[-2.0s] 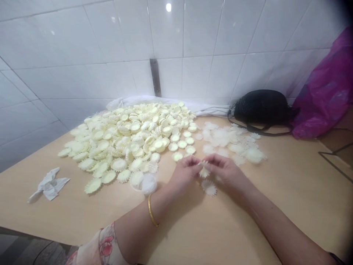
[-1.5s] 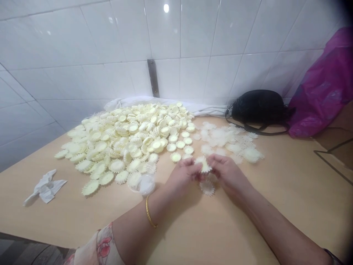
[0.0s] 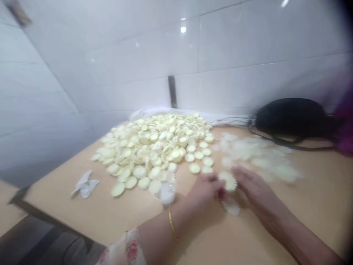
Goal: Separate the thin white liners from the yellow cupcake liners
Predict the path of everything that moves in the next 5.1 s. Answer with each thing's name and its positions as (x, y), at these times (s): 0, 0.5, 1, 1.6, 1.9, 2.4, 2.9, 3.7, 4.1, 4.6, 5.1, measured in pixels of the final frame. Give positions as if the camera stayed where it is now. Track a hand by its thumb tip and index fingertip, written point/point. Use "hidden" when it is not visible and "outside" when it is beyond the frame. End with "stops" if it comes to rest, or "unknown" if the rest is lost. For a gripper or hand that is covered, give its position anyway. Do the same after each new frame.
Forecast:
yellow cupcake liner stack: (227, 181) (225, 178) (223, 174) (222, 176) (222, 177) (221, 178) (224, 182) (224, 177) (225, 176) (226, 178) (226, 175)

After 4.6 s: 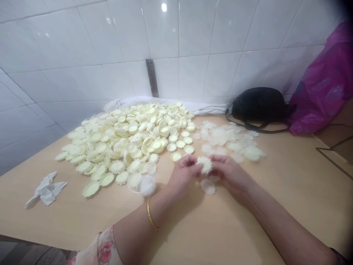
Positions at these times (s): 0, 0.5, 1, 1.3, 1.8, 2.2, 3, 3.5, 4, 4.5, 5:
yellow cupcake liner stack: (204, 165) (204, 162) (204, 164) (203, 158) (201, 160) (204, 155) (196, 162) (198, 163) (198, 165) (197, 162) (196, 162)
left hand: (205, 165)/(198, 163) (209, 170)/(204, 168) (203, 165)/(201, 171) (201, 164)/(198, 169) (200, 163)/(197, 168) (203, 159)/(201, 166) (204, 163)/(194, 171) (203, 167)/(197, 170) (201, 164)/(196, 166) stops
right hand: (206, 160)/(204, 165) (205, 157)/(209, 166) (205, 156)/(208, 168) (202, 163)/(206, 165) (203, 159)/(206, 164) (205, 156)/(209, 162) (204, 158)/(203, 166) (201, 164)/(204, 170) (202, 166)/(205, 171) (201, 164)/(203, 166) (206, 164)/(201, 167)

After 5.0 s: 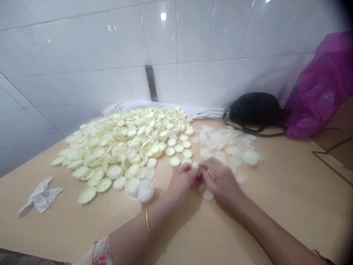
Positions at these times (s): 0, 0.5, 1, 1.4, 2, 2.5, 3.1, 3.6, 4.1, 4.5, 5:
yellow cupcake liner stack: (195, 166) (197, 166) (197, 167) (197, 167) (200, 167) (203, 167) (198, 164) (203, 167) (202, 170) stops
left hand: (204, 170)/(196, 171) (200, 173)/(196, 173) (202, 170)/(199, 175) (201, 170)/(200, 175) (201, 170)/(199, 175) (203, 173)/(199, 178) (206, 165)/(200, 173) (203, 163)/(200, 171) (205, 166)/(198, 167) (205, 165)/(202, 169) (204, 170)/(200, 174)
right hand: (205, 168)/(200, 171) (204, 167)/(201, 166) (204, 170)/(196, 168) (203, 171)/(194, 168) (208, 167)/(202, 168) (208, 162)/(210, 172) (207, 165)/(203, 171) (208, 162)/(203, 165) (206, 159)/(206, 167) (201, 164)/(200, 168) (206, 161)/(208, 170)

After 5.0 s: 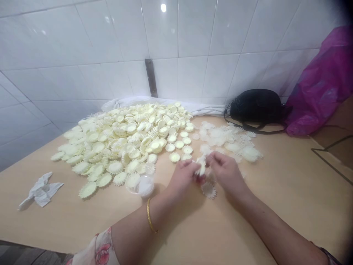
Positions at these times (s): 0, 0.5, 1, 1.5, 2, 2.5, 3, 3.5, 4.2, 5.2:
yellow cupcake liner stack: (201, 166) (201, 165) (204, 168) (205, 168) (202, 165) (203, 165) (201, 165) (199, 161) (193, 161) (200, 167)
thin white liner: hidden hidden (209, 157) (211, 156) (220, 153) (219, 155) (211, 166) (208, 166) (236, 144) hidden
left hand: (203, 166)/(200, 170) (204, 164)/(201, 166) (208, 167)/(208, 169) (210, 169)/(209, 172) (207, 164)/(204, 167) (207, 164)/(205, 167) (205, 164)/(204, 166) (201, 160)/(197, 162) (201, 159)/(193, 163) (202, 160)/(195, 171)
right hand: (206, 157)/(208, 167) (205, 157)/(205, 166) (202, 160)/(201, 165) (206, 155)/(209, 165) (213, 153)/(214, 157) (211, 153)/(212, 160) (205, 174)/(208, 169) (208, 162)/(212, 171) (240, 141)/(240, 148) (204, 158)/(200, 161)

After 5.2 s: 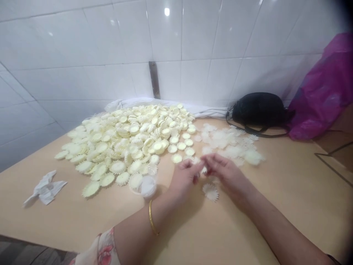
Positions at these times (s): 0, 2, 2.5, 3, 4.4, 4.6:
yellow cupcake liner stack: (202, 169) hidden hidden (182, 171) (200, 167) (201, 168)

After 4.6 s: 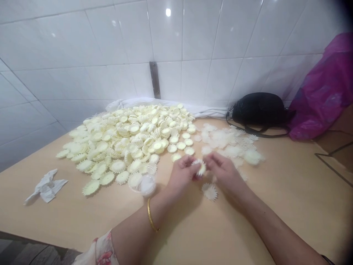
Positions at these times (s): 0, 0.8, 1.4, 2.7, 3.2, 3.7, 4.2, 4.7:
yellow cupcake liner stack: (200, 167) (203, 168) (203, 169) (196, 164) (202, 167) (196, 162) (203, 169) (207, 169)
left hand: (205, 165)/(198, 166) (206, 167)/(200, 170) (203, 161)/(198, 171) (207, 168)/(199, 171) (203, 163)/(200, 166) (201, 167)/(193, 164) (205, 168)/(202, 168) (208, 168)/(204, 171)
right hand: (202, 159)/(203, 168) (204, 158)/(206, 167) (201, 159)/(205, 169) (202, 161)/(202, 166) (208, 159)/(209, 165) (203, 165)/(203, 160) (202, 163)/(200, 168) (210, 155)/(215, 166)

